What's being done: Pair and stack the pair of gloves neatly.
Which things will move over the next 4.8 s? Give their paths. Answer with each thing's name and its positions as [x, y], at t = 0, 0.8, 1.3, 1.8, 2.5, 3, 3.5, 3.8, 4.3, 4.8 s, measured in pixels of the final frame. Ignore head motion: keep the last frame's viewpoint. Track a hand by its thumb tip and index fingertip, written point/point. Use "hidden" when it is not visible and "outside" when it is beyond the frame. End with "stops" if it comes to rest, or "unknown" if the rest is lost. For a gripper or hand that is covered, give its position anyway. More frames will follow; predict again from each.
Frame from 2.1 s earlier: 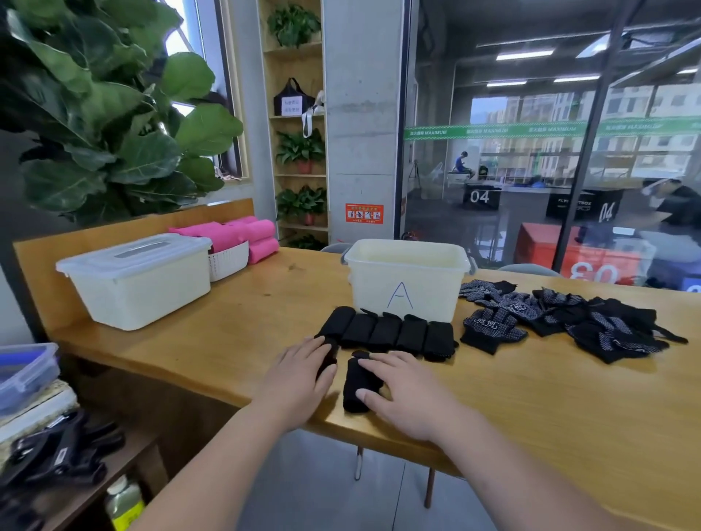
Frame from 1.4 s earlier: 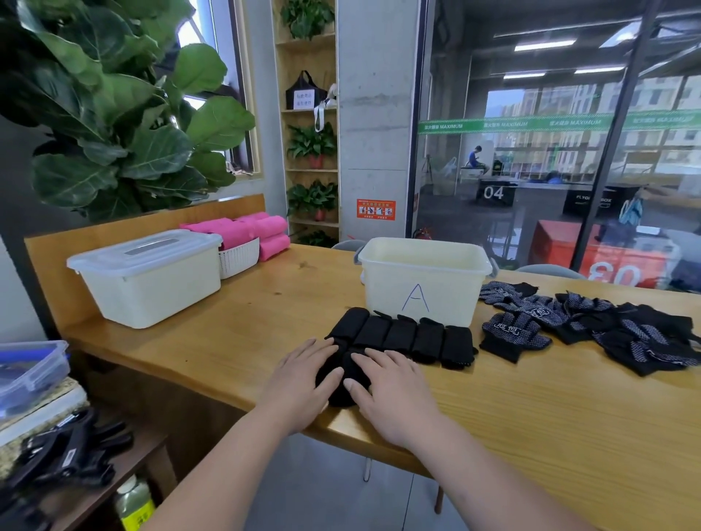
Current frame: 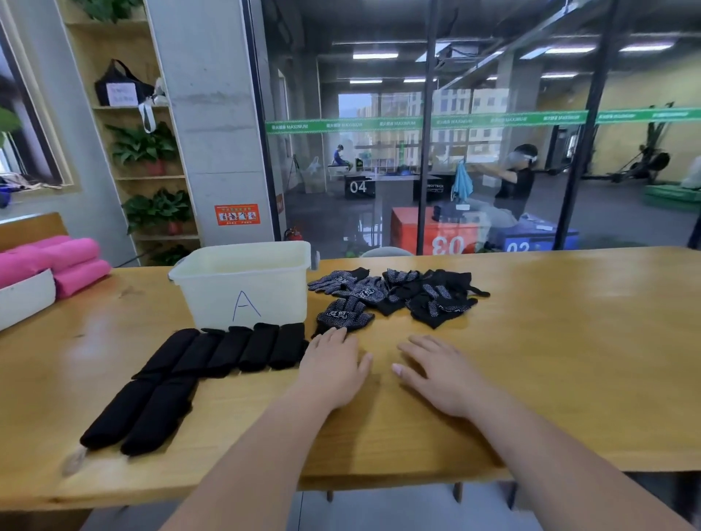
black dotted grip glove: [343, 317] [372, 341] [373, 338] [373, 335] [368, 346] [338, 324] [343, 321] stops
black dotted grip glove: [439, 307] [438, 322] [441, 316] [443, 299] [398, 328] [384, 328] [394, 348] [396, 349] [397, 354] [399, 357]
black dotted grip glove: hidden [446, 305] [446, 305] [446, 305] [446, 305] [446, 305] [446, 305] [460, 332] [469, 317] [468, 274]
left hand: [369, 352]/[356, 342] [379, 350]/[379, 342] [380, 348]/[380, 338] [379, 346]/[379, 342] [378, 344]/[376, 342] [366, 340]/[358, 337] [380, 341]/[376, 319] [397, 360]/[393, 359] [397, 365]/[394, 349] [408, 373]/[396, 349]
right hand: [394, 364]/[398, 341] [427, 342]/[425, 328] [446, 327]/[441, 330] [443, 257]/[440, 259] [451, 333]/[452, 311] [419, 344]/[412, 343] [420, 342]/[419, 346] [449, 355]/[443, 344] [475, 282]/[468, 280] [483, 262]/[474, 259]

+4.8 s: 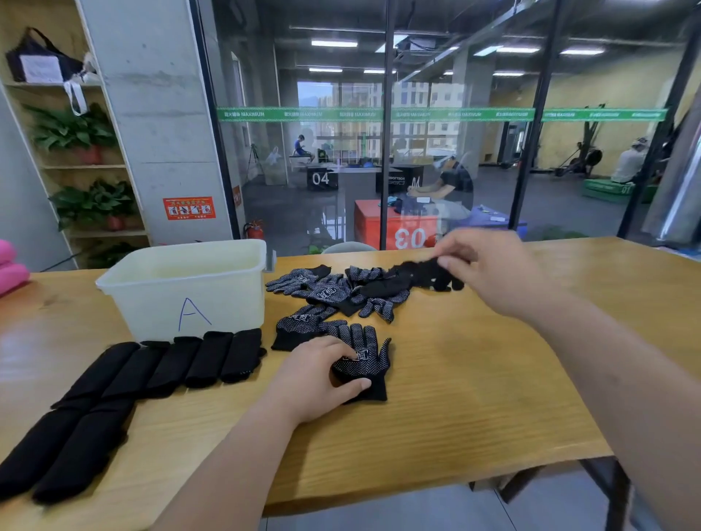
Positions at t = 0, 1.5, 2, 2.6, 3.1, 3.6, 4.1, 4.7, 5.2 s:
black dotted grip glove: [363, 359] [371, 373] [368, 377] [368, 385] [360, 399] [348, 390] [393, 369] [399, 378] [427, 329]
black dotted grip glove: [429, 275] [449, 364] [449, 364] [446, 366] [453, 383] [440, 392] [468, 393] stops
left hand: [370, 378]/[358, 353] [388, 370]/[372, 339] [396, 366]/[368, 335] [391, 363]/[371, 335] [368, 365]/[369, 358] [355, 412]/[352, 407] [386, 350]/[387, 355] [376, 359]/[376, 355] [394, 381]/[383, 345]
right hand: [444, 262]/[435, 259] [417, 364]/[411, 342] [417, 368]/[413, 343] [404, 375]/[405, 346] [412, 388]/[401, 381] [419, 388]/[402, 381] [419, 374]/[415, 391] [416, 378]/[416, 375] [439, 286]/[428, 288]

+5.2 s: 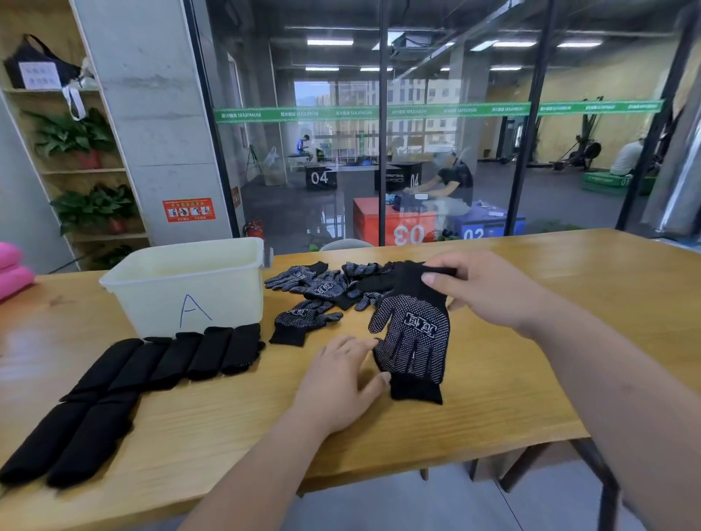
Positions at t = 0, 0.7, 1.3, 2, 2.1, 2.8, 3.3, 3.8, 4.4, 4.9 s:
black dotted grip glove: [416, 317] [403, 333] [407, 352] [409, 354] [407, 355] [404, 363] [395, 380] [394, 374] [391, 366] [391, 361]
left hand: [387, 369]/[376, 335] [395, 379]/[380, 349] [400, 388]/[374, 332] [403, 386]/[385, 343] [399, 374]/[385, 346] [383, 356]/[368, 332] [364, 344]/[365, 332] [382, 367]/[378, 354] [376, 376]/[373, 350] [374, 377]/[378, 363]
right hand: [427, 276]/[416, 278] [418, 346]/[408, 339] [429, 391]/[421, 381] [411, 380]/[416, 387] [417, 361]/[413, 364] [384, 330]/[396, 310] [362, 360]/[373, 329] [395, 363]/[400, 342] [403, 383]/[405, 379] [395, 400]/[399, 390]

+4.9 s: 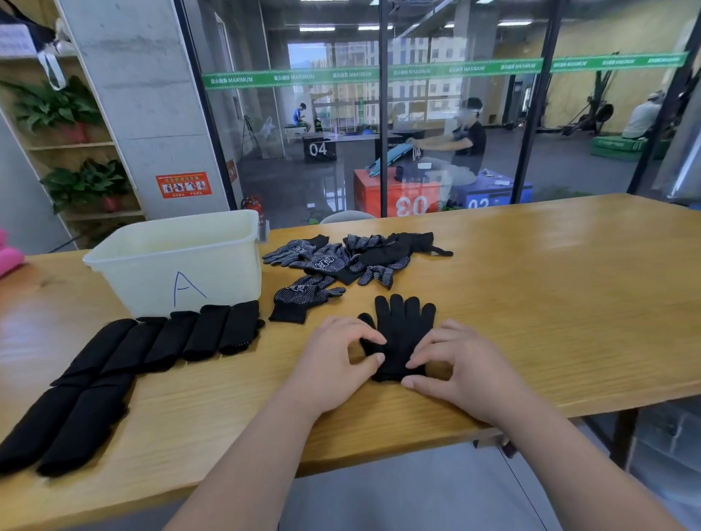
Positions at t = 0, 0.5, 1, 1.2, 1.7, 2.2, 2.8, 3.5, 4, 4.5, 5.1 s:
black dotted grip glove: [399, 337] [398, 332] [400, 337] [401, 337] [400, 337] [397, 336] [400, 339] [401, 342] [403, 342] [406, 343] [398, 352]
left hand: [380, 354]/[384, 340] [386, 357]/[389, 348] [387, 352]/[376, 332] [385, 355]/[386, 344] [390, 355]/[389, 344] [383, 349]/[385, 327] [373, 340]/[384, 336] [381, 336]/[383, 319] [379, 342]/[386, 328] [389, 345]/[392, 325] [381, 339]/[379, 318]
right hand: [404, 379]/[407, 368] [407, 372]/[412, 352] [416, 353]/[419, 324] [416, 356]/[417, 342] [413, 361]/[414, 346] [422, 348]/[415, 337] [433, 346]/[420, 338] [426, 337]/[420, 318] [426, 337]/[418, 328] [420, 339]/[424, 339] [406, 352]/[390, 322]

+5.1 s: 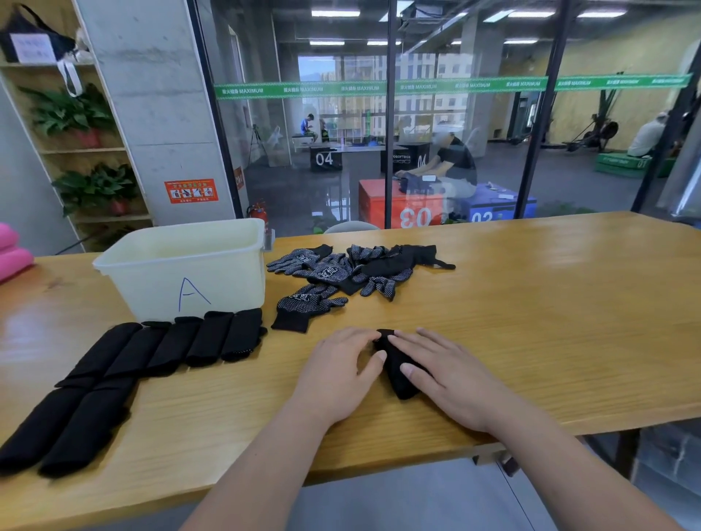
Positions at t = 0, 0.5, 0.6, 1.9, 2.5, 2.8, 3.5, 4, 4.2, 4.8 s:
black dotted grip glove: [306, 305] [306, 305] [306, 305] [306, 305] [306, 305] [306, 305] [328, 315] [321, 319] [318, 312] [311, 304]
black dotted grip glove: [399, 365] [375, 375] [350, 385] [120, 420] [131, 412] [137, 407] stops
black dotted grip glove: [382, 285] [382, 285] [382, 285] [382, 285] [382, 285] [382, 285] [382, 285] [382, 285] [382, 285] [367, 290]
left hand: [381, 350]/[380, 329] [352, 367]/[352, 336] [331, 374]/[332, 342] [97, 407]/[103, 371] [163, 375]/[160, 339] [249, 351]/[242, 319] [340, 333]/[333, 322] [352, 340]/[345, 316] [353, 333]/[342, 307] [346, 324]/[340, 306]
right hand: [407, 364]/[391, 334] [383, 384]/[371, 345] [356, 392]/[344, 351] [130, 414]/[140, 372] [194, 372]/[199, 334] [274, 345]/[278, 312] [367, 332]/[369, 315] [371, 330]/[371, 313] [369, 327]/[371, 301] [370, 306]/[363, 302]

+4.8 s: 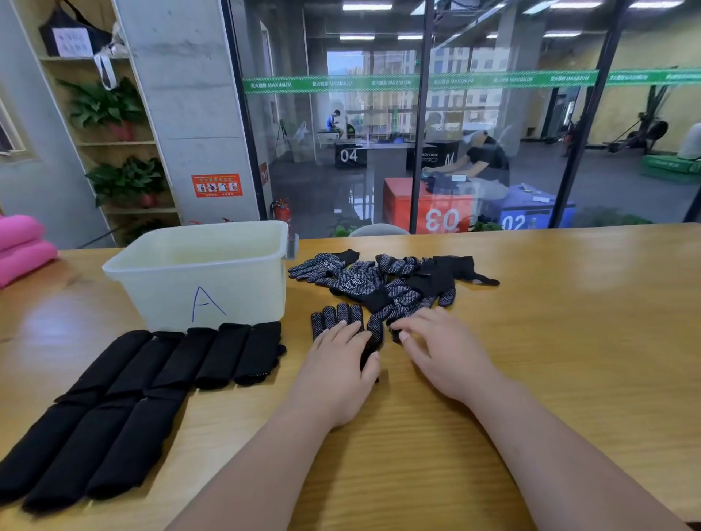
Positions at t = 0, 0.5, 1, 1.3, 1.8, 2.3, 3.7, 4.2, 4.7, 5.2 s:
black dotted grip glove: [401, 309] [387, 323] [418, 344] [426, 349] [497, 323] [551, 331] stops
black dotted grip glove: [428, 281] [428, 281] [428, 281] [428, 281] [428, 281] [432, 283] [420, 322] [427, 301] [411, 314] [417, 351]
left hand: [376, 349]/[369, 324] [370, 348]/[363, 329] [367, 344]/[359, 326] [367, 344]/[360, 327] [370, 345]/[367, 333] [373, 345]/[368, 325] [374, 347]/[368, 327] [370, 345]/[367, 334] [364, 344]/[363, 348] [369, 344]/[355, 317]
right hand: [404, 330]/[395, 322] [417, 339]/[395, 323] [442, 335]/[425, 329] [452, 330]/[435, 332] [460, 326]/[458, 324] [420, 313]/[425, 299] [454, 335]/[446, 322] [453, 241]/[441, 234] [439, 332]/[429, 327] [417, 328]/[422, 308]

